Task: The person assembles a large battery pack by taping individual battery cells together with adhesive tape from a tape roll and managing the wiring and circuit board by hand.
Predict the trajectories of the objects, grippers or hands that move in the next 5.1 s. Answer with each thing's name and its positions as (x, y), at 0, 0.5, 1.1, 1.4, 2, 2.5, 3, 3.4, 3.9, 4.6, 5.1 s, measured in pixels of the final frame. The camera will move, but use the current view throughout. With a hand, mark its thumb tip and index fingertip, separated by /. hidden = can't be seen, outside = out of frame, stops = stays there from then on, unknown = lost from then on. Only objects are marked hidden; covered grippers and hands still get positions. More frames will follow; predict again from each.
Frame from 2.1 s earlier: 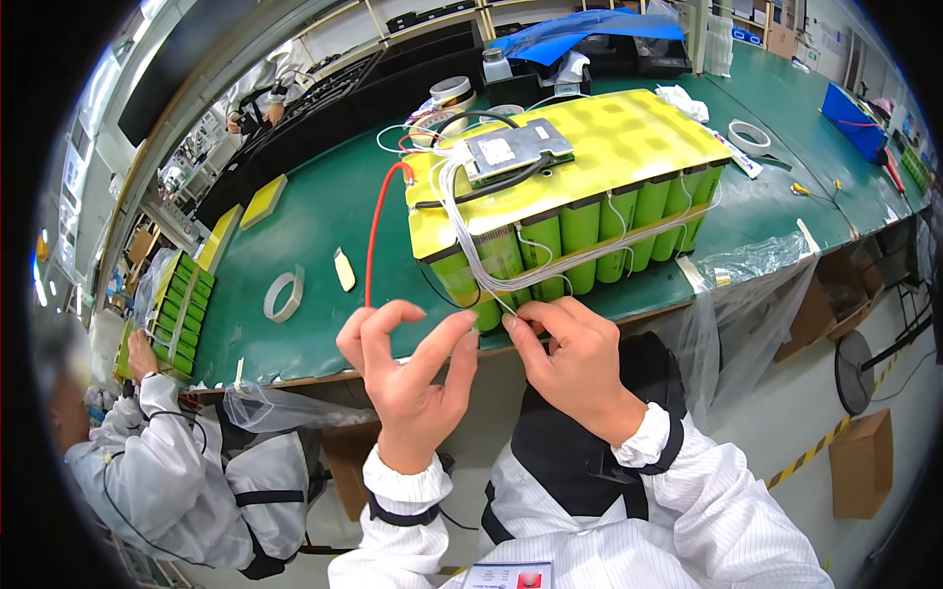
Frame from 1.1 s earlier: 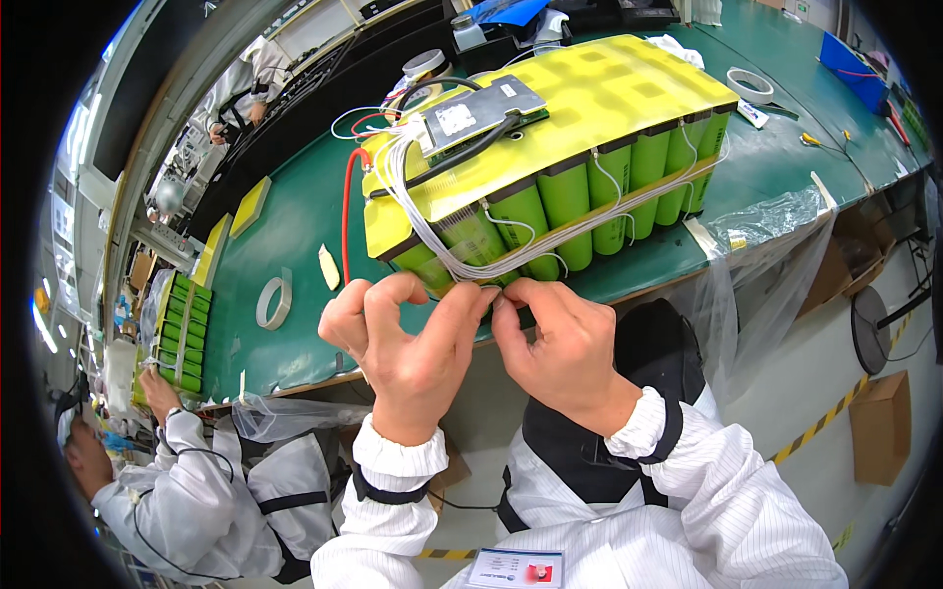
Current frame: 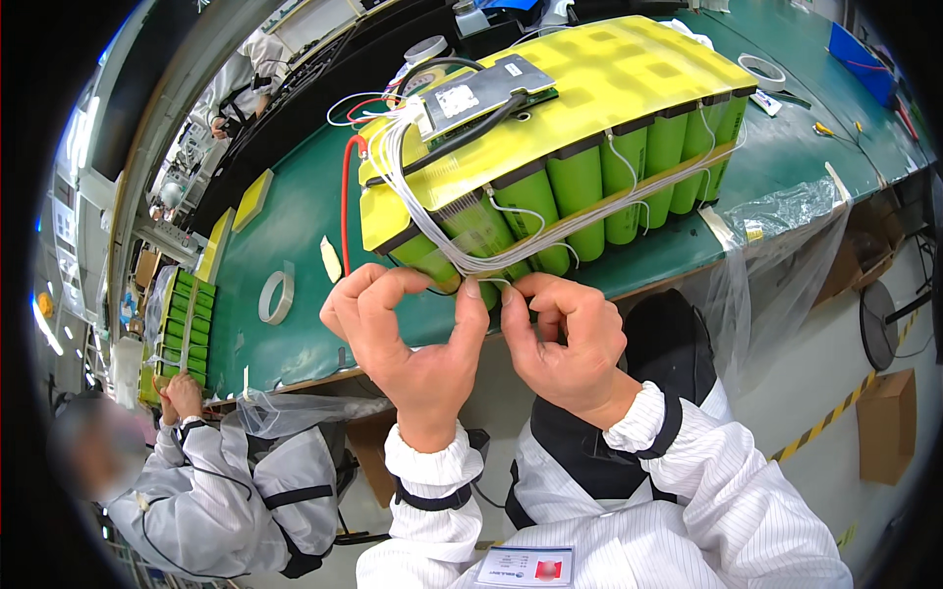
left hand: (467, 286)/(423, 280) (468, 286)/(415, 263) (476, 280)/(409, 253) (472, 279)/(380, 258) (489, 279)/(385, 252) (506, 289)/(362, 243) (488, 285)/(356, 238) (476, 291)/(375, 260) (502, 272)/(362, 246) (507, 262)/(353, 220) (505, 265)/(360, 222)
right hand: (508, 291)/(540, 298) (501, 286)/(538, 300) (509, 279)/(539, 269) (506, 288)/(542, 270) (574, 331)/(599, 329) (667, 343)/(685, 345) (658, 347)/(676, 347) (578, 258)/(607, 264) (559, 263)/(593, 270) (543, 255)/(582, 263) (538, 256)/(575, 269)

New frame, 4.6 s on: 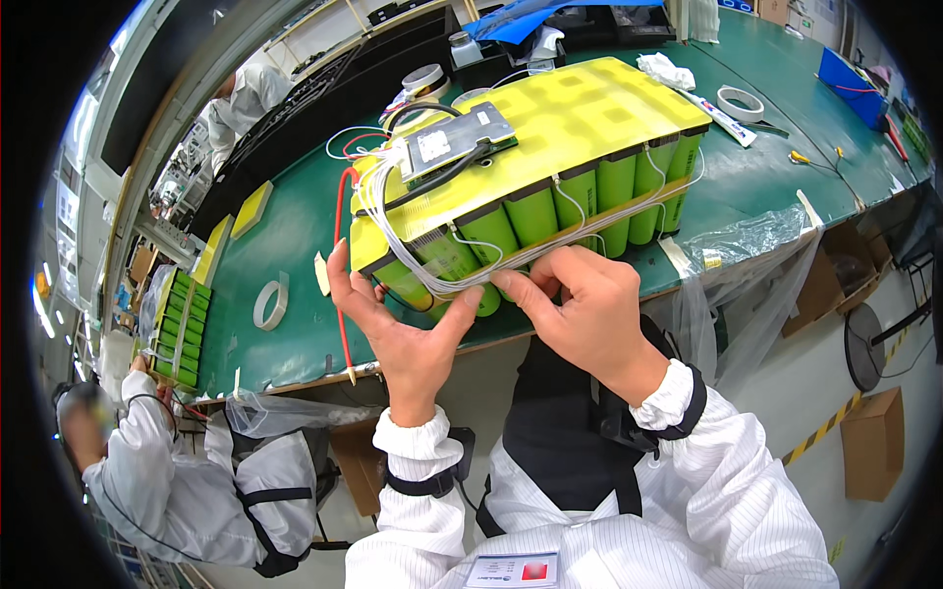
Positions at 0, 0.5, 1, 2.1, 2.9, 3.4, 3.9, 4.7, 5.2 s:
thin black wire: (404, 302) (404, 302) (404, 302) (404, 302) (404, 302) (425, 289) (421, 287) (432, 288) (437, 287)
left hand: (475, 286)/(340, 242) (473, 288)/(346, 244) (482, 287)/(342, 247) (379, 348)/(325, 349) (420, 309)/(403, 294) (449, 306)/(435, 291) (447, 297)/(437, 285) (451, 297)/(440, 289) (455, 300)/(447, 285)
right hand: (506, 280)/(542, 288) (501, 281)/(535, 293) (503, 284)/(533, 291) (693, 365)/(712, 372) (525, 373)/(535, 366) (523, 390)/(529, 384) (514, 391)/(521, 384) (475, 321)/(496, 323) (495, 315)/(512, 316)

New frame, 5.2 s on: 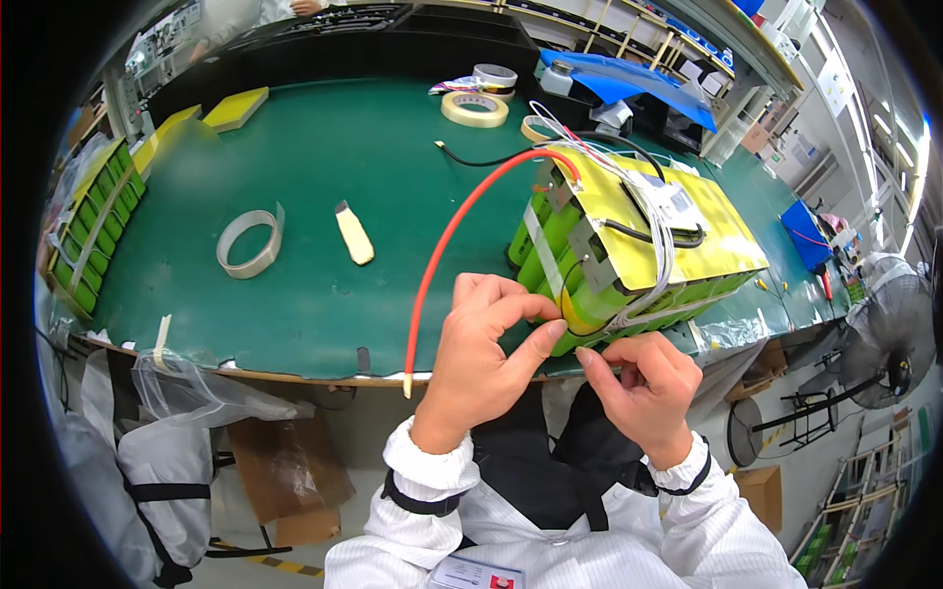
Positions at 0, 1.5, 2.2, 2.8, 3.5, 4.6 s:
thin black wire: (563, 317) hidden (551, 307) (561, 331) stops
left hand: (554, 332)/(548, 314) (562, 333)/(553, 313) (532, 320)/(525, 310) (539, 329)/(529, 331) (533, 319)/(549, 324) (545, 313)/(548, 318)
right hand: (585, 354)/(608, 359) (549, 382)/(558, 387) (550, 394)/(565, 392) (579, 363)/(588, 357) (571, 357)/(579, 342) (582, 355)/(594, 343)

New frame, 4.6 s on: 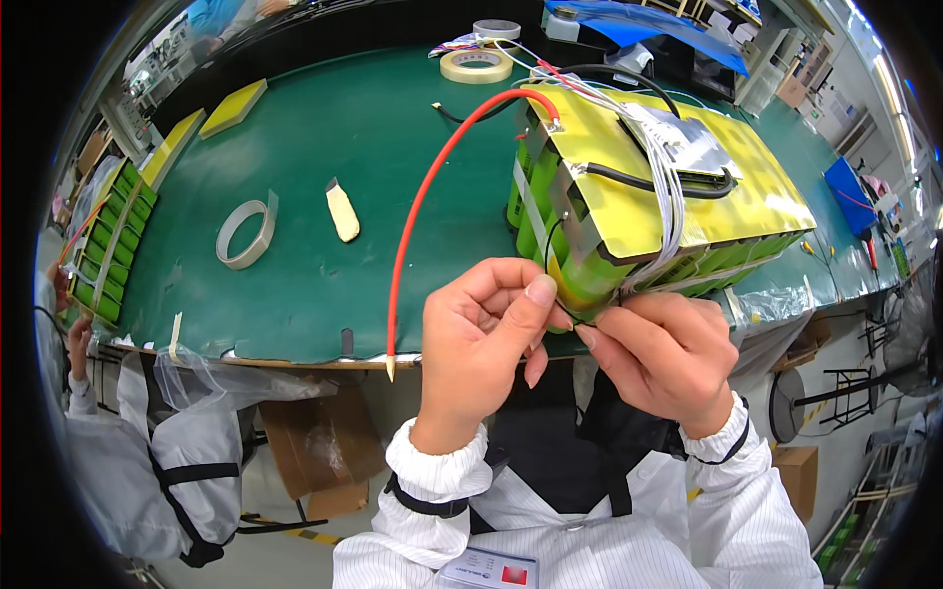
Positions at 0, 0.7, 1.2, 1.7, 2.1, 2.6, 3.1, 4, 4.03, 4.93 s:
thin black wire: (558, 302) (559, 298) (557, 300) (548, 302) (549, 303) (550, 297) (580, 294) (578, 283) stops
left hand: (542, 279)/(551, 283) (548, 281)/(544, 275) (546, 279)/(541, 272) (536, 279)/(532, 271) (537, 290)/(527, 276) (534, 285)/(534, 273) (566, 279)/(549, 259) (560, 321)/(559, 274) (559, 320)/(559, 275) (551, 336)/(570, 287)
right hand: (594, 327)/(604, 314) (596, 317)/(613, 308) (590, 320)/(621, 300) (579, 324)/(605, 308) (593, 319)/(604, 307) (599, 322)/(612, 313) (618, 322)/(633, 316) (623, 329)/(639, 325) (622, 330)/(638, 325) (602, 327)/(616, 310)

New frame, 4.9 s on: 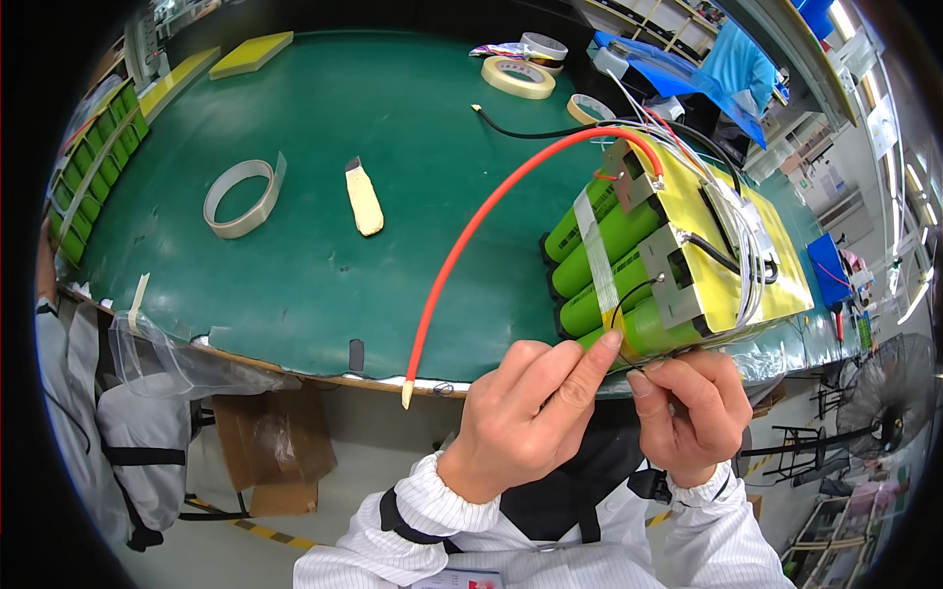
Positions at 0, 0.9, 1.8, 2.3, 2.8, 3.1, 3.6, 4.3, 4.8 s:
thin black wire: (613, 327) (597, 329) (582, 333) (586, 339) (611, 309) (615, 309) (591, 316) (567, 303) (549, 295)
left hand: (570, 376)/(613, 335) (589, 347)/(582, 322) (592, 354)/(559, 320) (617, 360)/(579, 309) (621, 358)/(602, 294) (619, 360)/(609, 294) (611, 352)/(553, 284) (592, 345)/(538, 277) (578, 345)/(525, 271)
right hand: (628, 376)/(651, 363) (616, 379)/(652, 373) (623, 367)/(648, 361) (630, 371)/(652, 366) (636, 366)/(657, 363) (633, 369)/(654, 362) (628, 372)/(654, 370) (620, 368)/(646, 372) (608, 384)/(625, 399)

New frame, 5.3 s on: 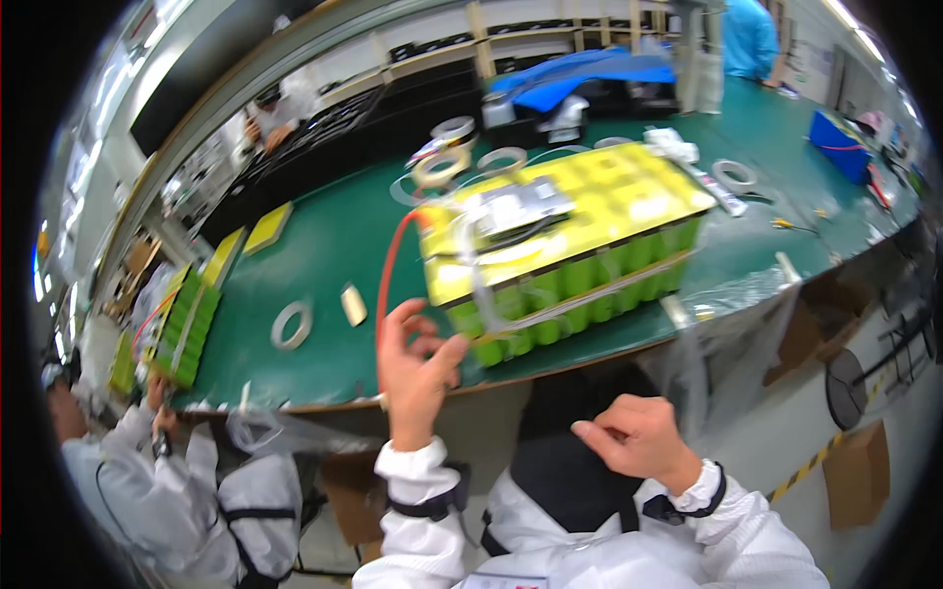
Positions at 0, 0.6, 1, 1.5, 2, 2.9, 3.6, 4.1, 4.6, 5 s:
long thin white wire: hidden (685, 225) (685, 225) (685, 225) (687, 226) (687, 226) (664, 225) (654, 229) (669, 227) (676, 232)
left hand: (461, 341)/(418, 306) (397, 350)/(376, 328) (361, 367)/(348, 337) (330, 385)/(340, 358) (525, 412)/(500, 388) (658, 382)/(662, 331) (625, 337)/(634, 273) (618, 333)/(636, 265) (621, 337)/(633, 268) (625, 341)/(635, 270)
right hand: (579, 428)/(596, 433) (703, 341)/(712, 350) (701, 285)/(714, 277) (675, 269)/(679, 270) (678, 252)/(671, 248) (676, 261)/(672, 259) (660, 234)/(651, 222) (653, 238)/(642, 231) (664, 234)/(650, 231) (673, 237)/(658, 229)

